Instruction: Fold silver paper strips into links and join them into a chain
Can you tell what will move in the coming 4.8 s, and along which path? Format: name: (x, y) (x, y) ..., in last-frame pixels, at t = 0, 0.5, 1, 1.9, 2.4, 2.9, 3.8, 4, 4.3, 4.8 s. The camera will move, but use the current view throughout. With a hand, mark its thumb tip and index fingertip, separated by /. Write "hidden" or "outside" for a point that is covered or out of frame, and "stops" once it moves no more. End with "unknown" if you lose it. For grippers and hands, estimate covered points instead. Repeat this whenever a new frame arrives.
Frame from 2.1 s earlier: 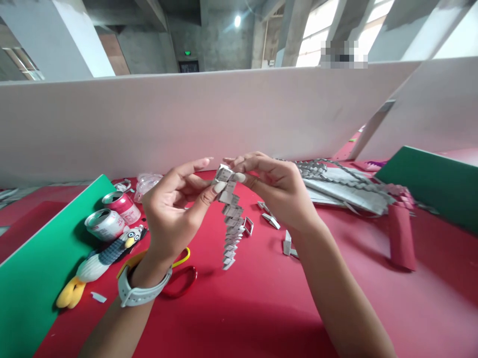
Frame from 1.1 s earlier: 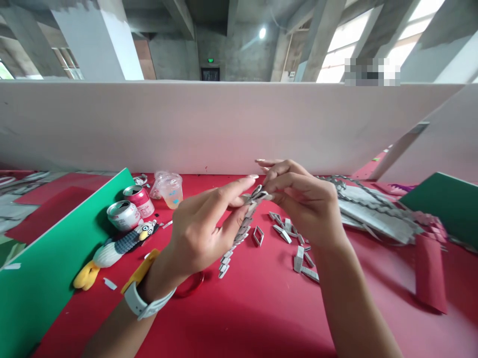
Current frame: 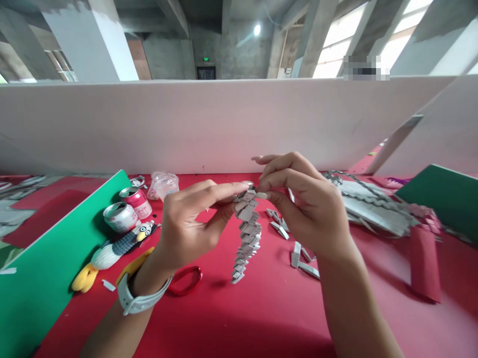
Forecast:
woven silver paper chain: (249, 235) (243, 237) (244, 240) (236, 248) (241, 237) (250, 242) (236, 234) (233, 238) (235, 234) (232, 238)
left hand: (235, 203)/(251, 185) (235, 202)/(226, 169) (235, 207)/(250, 184) (238, 203)/(234, 178) (236, 201)/(228, 183) (239, 213)/(230, 189) (226, 187)/(228, 192) (216, 183)/(216, 189) (221, 186)/(225, 178) (212, 179)/(210, 184)
right hand: (265, 186)/(255, 196) (259, 192)/(251, 195) (260, 190)/(249, 201) (256, 188)/(249, 199) (253, 190)/(249, 189) (259, 190)/(250, 200) (225, 205)/(239, 207) (222, 203)/(235, 207) (221, 212)/(227, 212) (217, 208)/(220, 209)

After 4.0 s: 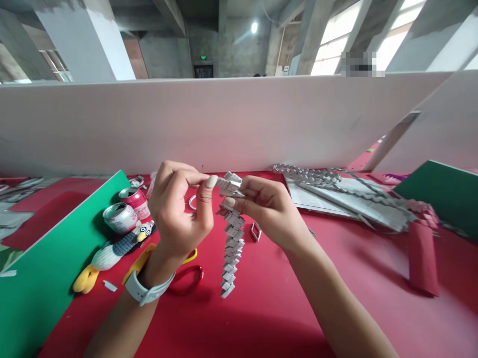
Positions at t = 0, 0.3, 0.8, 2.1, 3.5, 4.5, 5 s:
woven silver paper chain: (234, 236) (235, 232) (232, 236) (237, 236) (240, 235) (231, 236) (241, 244)
left hand: (216, 181)/(216, 187) (221, 184)/(225, 177) (212, 177)/(210, 183) (210, 168)/(206, 169) (220, 175)/(219, 176) (213, 168)/(210, 172) (225, 177)/(224, 179)
right hand: (222, 202)/(235, 205) (221, 210)/(227, 210) (217, 207)/(220, 208) (215, 199)/(219, 195) (225, 186)/(225, 200) (216, 195)/(204, 207) (218, 198)/(213, 208)

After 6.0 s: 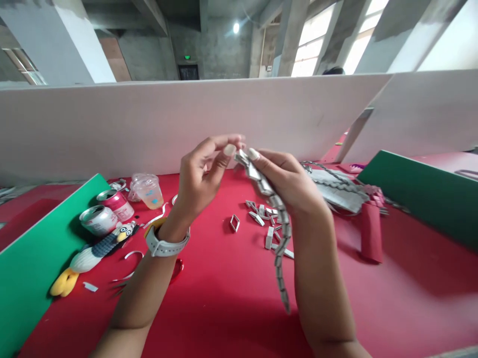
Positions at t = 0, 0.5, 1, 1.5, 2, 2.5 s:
woven silver paper chain: (283, 221) (293, 207) (230, 219) (216, 213) (218, 218) (214, 217)
folded silver paper link: (235, 223) (235, 218) (194, 193) (182, 193) (188, 192) (188, 182)
left hand: (233, 154)/(238, 142) (235, 214)/(234, 219) (205, 194)/(203, 193) (190, 194)/(194, 181) (193, 192)/(196, 184) (191, 187)/(195, 183)
right hand: (251, 151)/(249, 171) (280, 139)/(282, 160) (197, 194)/(204, 191) (201, 192)/(200, 195) (198, 190)/(206, 192) (196, 179)/(207, 181)

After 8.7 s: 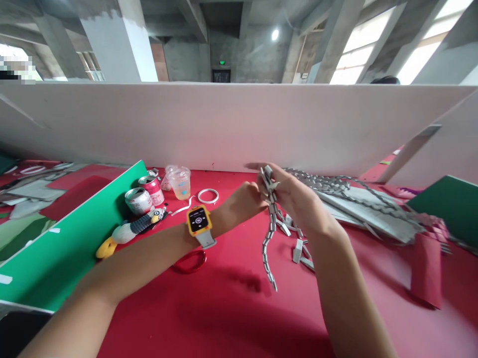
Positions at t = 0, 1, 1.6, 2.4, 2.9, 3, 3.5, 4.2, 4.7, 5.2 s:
woven silver paper chain: (271, 225) (251, 237) (253, 213) (248, 204) (244, 214) (248, 211) (249, 220) (266, 248) (260, 233) (254, 231)
folded silver paper link: (271, 185) (250, 170) (243, 175) (245, 172) (236, 173) (236, 175) (237, 180) hidden hidden hidden
folded printed silver paper link: hidden (230, 188) (225, 185) (229, 195) (219, 184) (217, 179) (213, 183) (234, 194) hidden hidden
left hand: (251, 186)/(256, 191) (241, 170)/(246, 167) (241, 176)/(240, 169) (238, 180)/(231, 179) (234, 174)/(225, 180) (237, 175)/(227, 179) (238, 181)/(232, 178) (237, 194)/(249, 195) (250, 178)/(244, 175) (245, 178)/(240, 179)
right hand: (269, 185)/(247, 167) (252, 179)/(240, 154) (247, 187)/(237, 157) (248, 181)/(249, 147) (244, 185)/(236, 153) (245, 186)/(237, 151) (244, 191)/(232, 160) (247, 191)/(236, 165) (250, 183)/(245, 155) (245, 192)/(240, 152)

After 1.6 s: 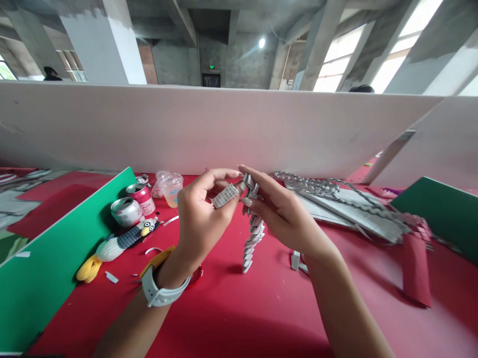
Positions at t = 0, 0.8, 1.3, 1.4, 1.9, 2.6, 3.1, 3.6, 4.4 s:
woven silver paper chain: (256, 227) (252, 219) (247, 229) (250, 225) (252, 235) (274, 269) (265, 249) (257, 246) (253, 240)
folded printed silver paper link: (225, 197) (231, 210) (218, 197) (215, 190) (211, 194) (236, 209) hidden hidden hidden
left hand: (241, 186)/(240, 179) (240, 192)/(233, 193) (234, 184)/(225, 192) (237, 185)/(227, 191) (238, 191)/(232, 189) (239, 207)/(252, 209) (252, 189)/(245, 186) (246, 188)/(240, 190) (241, 192)/(241, 182)
right hand: (248, 198)/(236, 165) (250, 193)/(250, 156) (245, 196)/(236, 162) (246, 197)/(237, 160) (245, 202)/(232, 169) (250, 204)/(235, 175) (252, 195)/(244, 163) (246, 203)/(239, 160) (243, 204)/(232, 163)

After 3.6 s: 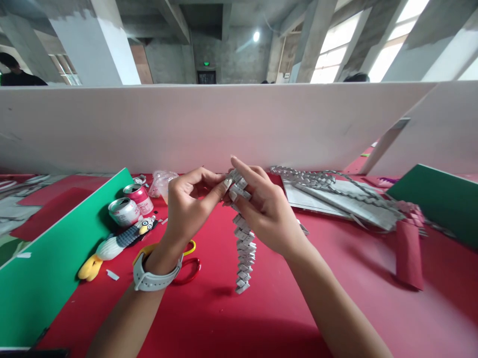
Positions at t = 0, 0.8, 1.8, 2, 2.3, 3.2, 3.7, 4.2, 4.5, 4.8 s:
woven silver paper chain: (245, 237) (242, 231) (238, 216) (243, 214) (255, 215) (254, 214) (251, 218) (254, 210) (252, 215) (248, 217)
left hand: (233, 182)/(227, 184) (229, 186)/(229, 177) (225, 177)/(224, 175) (229, 180)/(226, 180) (232, 186)/(227, 181) (227, 187)/(220, 171) (227, 186)/(218, 178) (225, 184)/(221, 179) (226, 184)/(225, 176) (221, 180)/(223, 177)
right hand: (234, 196)/(226, 155) (232, 197)/(220, 159) (227, 181)/(242, 177) (239, 178)/(248, 176) (244, 176)/(253, 178) (244, 182)/(227, 167) (243, 183)/(232, 161) (250, 183)/(247, 171) (251, 184)/(247, 177) (246, 184)/(247, 188)

